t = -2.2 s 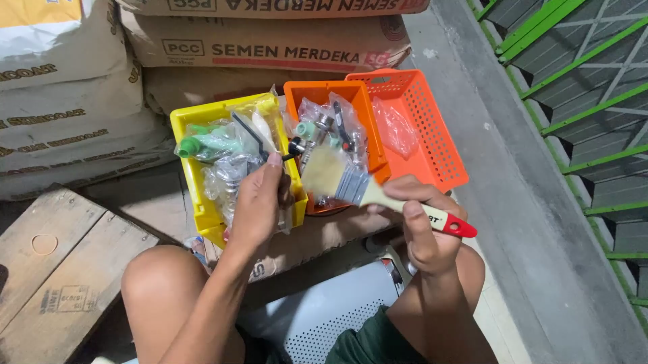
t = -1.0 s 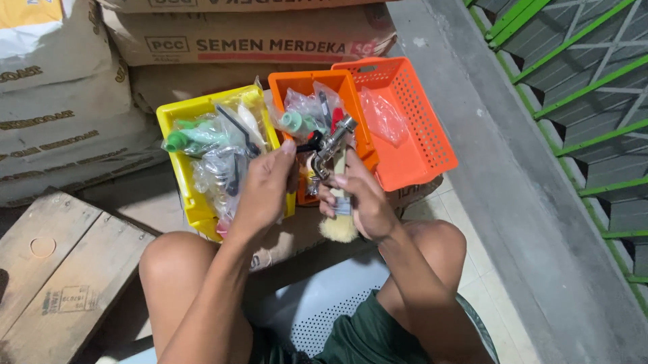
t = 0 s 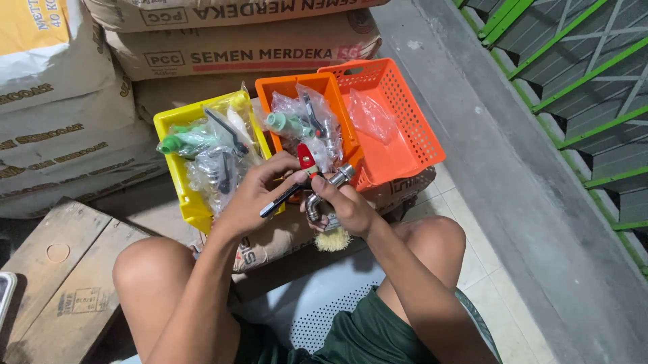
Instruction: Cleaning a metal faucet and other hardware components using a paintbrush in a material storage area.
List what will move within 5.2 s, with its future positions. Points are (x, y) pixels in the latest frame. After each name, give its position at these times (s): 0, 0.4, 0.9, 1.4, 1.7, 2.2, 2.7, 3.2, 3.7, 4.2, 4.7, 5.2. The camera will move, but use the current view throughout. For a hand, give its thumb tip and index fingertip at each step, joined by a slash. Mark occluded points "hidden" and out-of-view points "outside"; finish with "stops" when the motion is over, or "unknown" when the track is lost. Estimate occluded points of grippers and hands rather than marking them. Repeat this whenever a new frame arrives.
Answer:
paintbrush with red-tipped cream handle: (320, 198) (292, 165) (268, 147) (278, 152) (270, 151) (269, 156) (278, 162) (249, 151) (260, 158) (230, 145) (256, 155) (253, 155)
chrome faucet with black lever: (322, 188) (329, 178) (356, 161) (349, 156) (351, 157) (348, 161) (348, 160) (369, 151) (367, 158) (358, 158) (340, 162) (336, 168)
left hand: (304, 173)/(314, 170) (256, 141)/(274, 143) (259, 143)/(269, 142) (285, 154)/(289, 147) (288, 150)/(287, 143) (293, 156)/(291, 145) (296, 160)/(297, 152) (267, 147)/(265, 140) (278, 154)/(276, 147) (248, 139)/(247, 130) (276, 153)/(273, 141) (274, 154)/(272, 144)
right hand: (319, 180)/(314, 216) (333, 156)/(294, 162) (370, 135)/(326, 139) (361, 137)/(331, 141) (371, 135)/(338, 130) (364, 139)/(333, 131) (362, 139)/(335, 133) (395, 134)/(360, 125) (388, 136)/(354, 136) (372, 138)/(340, 130) (353, 150)/(330, 129) (354, 152)/(325, 131)

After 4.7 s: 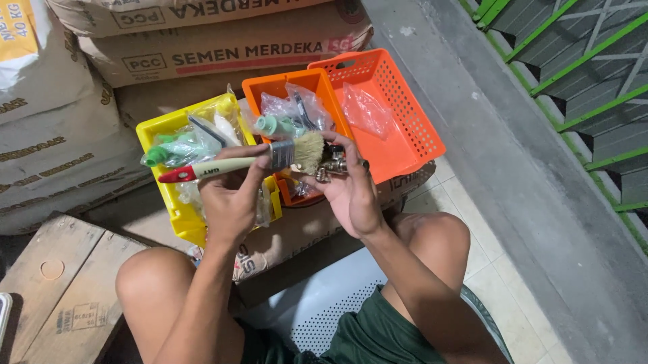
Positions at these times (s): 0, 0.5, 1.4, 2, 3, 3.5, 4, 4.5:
paintbrush with red-tipped cream handle: (246, 163) (243, 163) (205, 153) (239, 168) (266, 173) (267, 173) (268, 177) (276, 181)
chrome faucet with black lever: (336, 165) (332, 172) (360, 164) (340, 185) (345, 170) (347, 171) (348, 170) (357, 159)
left hand: (267, 159)/(263, 146) (265, 161)/(263, 150) (222, 145)/(221, 137) (261, 167)/(261, 156) (290, 173)/(289, 158) (291, 176)/(294, 162) (290, 175)/(292, 162) (298, 178)/(299, 164)
right hand: (350, 152)/(324, 130) (350, 154)/(319, 132) (385, 148)/(333, 131) (356, 167)/(313, 161) (352, 150)/(324, 129) (351, 150)/(325, 131) (355, 150)/(328, 130) (370, 142)/(340, 124)

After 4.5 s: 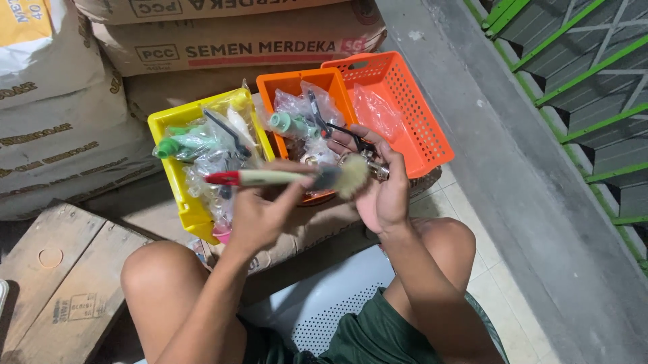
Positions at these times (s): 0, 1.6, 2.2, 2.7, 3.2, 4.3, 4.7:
paintbrush with red-tipped cream handle: (289, 179) hidden (454, 250) (295, 155) (296, 185) (274, 161) (292, 174)
chrome faucet with black lever: (369, 161) (346, 151) (359, 159) (359, 168) (355, 161) (355, 158) (345, 159)
right hand: (383, 144)/(353, 125) (362, 134)/(344, 125) (376, 143)/(354, 133) (368, 145)/(343, 134) (360, 148)/(340, 133) (375, 143)/(349, 127) (364, 149)/(338, 135)

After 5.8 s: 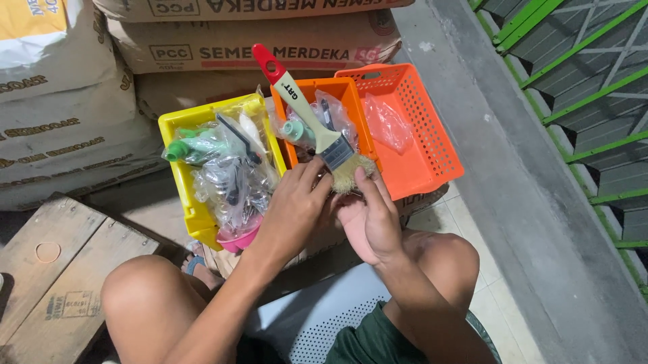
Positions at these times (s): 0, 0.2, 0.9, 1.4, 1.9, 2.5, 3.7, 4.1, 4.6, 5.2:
paintbrush with red-tipped cream handle: (314, 123) (309, 133) (393, 120) (414, 169) (415, 194) (404, 197) (362, 225) (355, 227) (346, 236) (376, 230)
chrome faucet with black lever: (332, 192) (334, 189) (340, 175) (316, 160) (321, 177) (313, 172) (274, 154) (278, 155) (288, 160) (272, 153)
left hand: (334, 195)/(332, 181) (327, 193)/(324, 182) (329, 184)/(334, 161) (299, 166)/(314, 152) (313, 166)/(328, 171) (307, 163)/(323, 169) (260, 139)/(284, 145) (269, 141)/(307, 145) (280, 153)/(289, 151) (261, 144)/(285, 147)
right hand: (361, 166)/(348, 150) (362, 167)/(349, 151) (375, 172)/(352, 154) (348, 197)/(356, 179) (366, 183)/(362, 188) (371, 186)/(365, 169) (329, 219)/(312, 198) (328, 216)/(317, 195) (323, 217)/(313, 197) (346, 231)/(323, 207)

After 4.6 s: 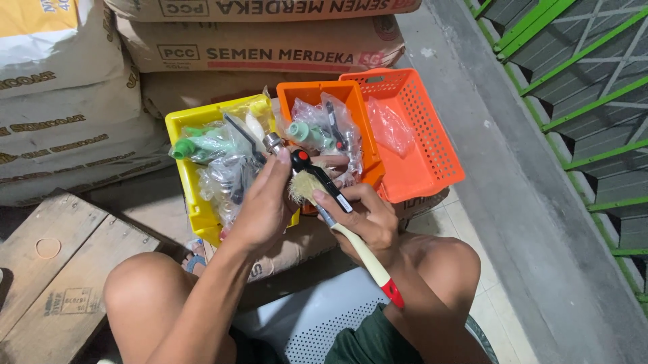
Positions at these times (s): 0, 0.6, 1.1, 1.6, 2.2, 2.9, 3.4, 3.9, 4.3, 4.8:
paintbrush with red-tipped cream handle: (349, 236) (380, 230) (417, 202) (398, 207) (420, 185) (369, 187) (401, 181) (389, 189) (418, 173) (409, 186)
chrome faucet with black lever: (294, 160) (277, 153) (308, 162) (315, 181) (329, 182) (324, 196) (341, 160) (328, 180) (303, 149) (261, 140)
left hand: (287, 153)/(294, 151) (267, 144)/(290, 147) (303, 160)/(317, 150) (300, 161)/(325, 179) (323, 187)/(336, 172) (338, 212)/(337, 178) (303, 156)/(316, 162) (305, 170)/(325, 164) (281, 150)/(294, 140) (225, 117)/(272, 117)
right hand: (327, 217)/(318, 197) (350, 231)/(328, 206) (391, 191)/(377, 164) (374, 196)/(362, 171) (402, 170)/(384, 149) (345, 189)/(336, 177) (364, 181)/(368, 164) (340, 199)/(353, 175) (422, 167)/(379, 170) (402, 178)/(378, 166)

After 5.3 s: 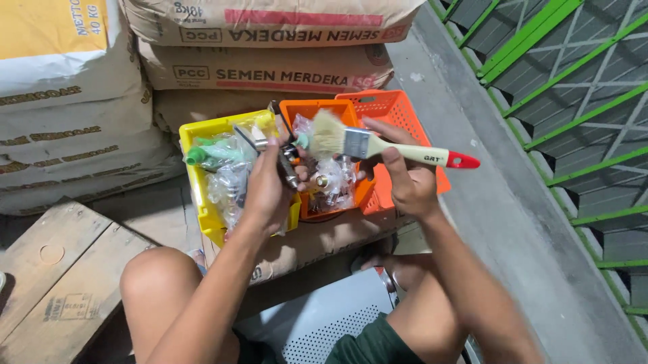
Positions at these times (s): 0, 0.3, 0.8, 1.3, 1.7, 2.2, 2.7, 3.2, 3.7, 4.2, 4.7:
paintbrush with red-tipped cream handle: (390, 149) (380, 173) (361, 186) (354, 186) (358, 186) (363, 180) (357, 191) (353, 197) (348, 207) (367, 189) (373, 183)
chrome faucet with black lever: (285, 160) (297, 164) (292, 166) (291, 167) (291, 162) (292, 160) (290, 160) (279, 171) (278, 169) (296, 170) (307, 172)
left hand: (270, 138)/(295, 138) (287, 151)/(302, 142) (283, 147)/(306, 134) (277, 144)/(315, 149) (289, 162)/(305, 140) (292, 163)/(304, 142) (293, 168)/(305, 140) (274, 148)/(298, 149) (269, 140)/(293, 150) (293, 163)/(313, 155) (308, 165)/(320, 151)
right hand: (378, 149)/(360, 122) (381, 168)/(369, 142) (348, 186)/(336, 167) (343, 186)/(334, 166) (348, 184)/(341, 163) (361, 177)/(353, 152) (347, 189)/(339, 170) (342, 197)/(334, 180) (338, 207)/(327, 191) (358, 187)/(351, 163) (375, 185)/(370, 158)

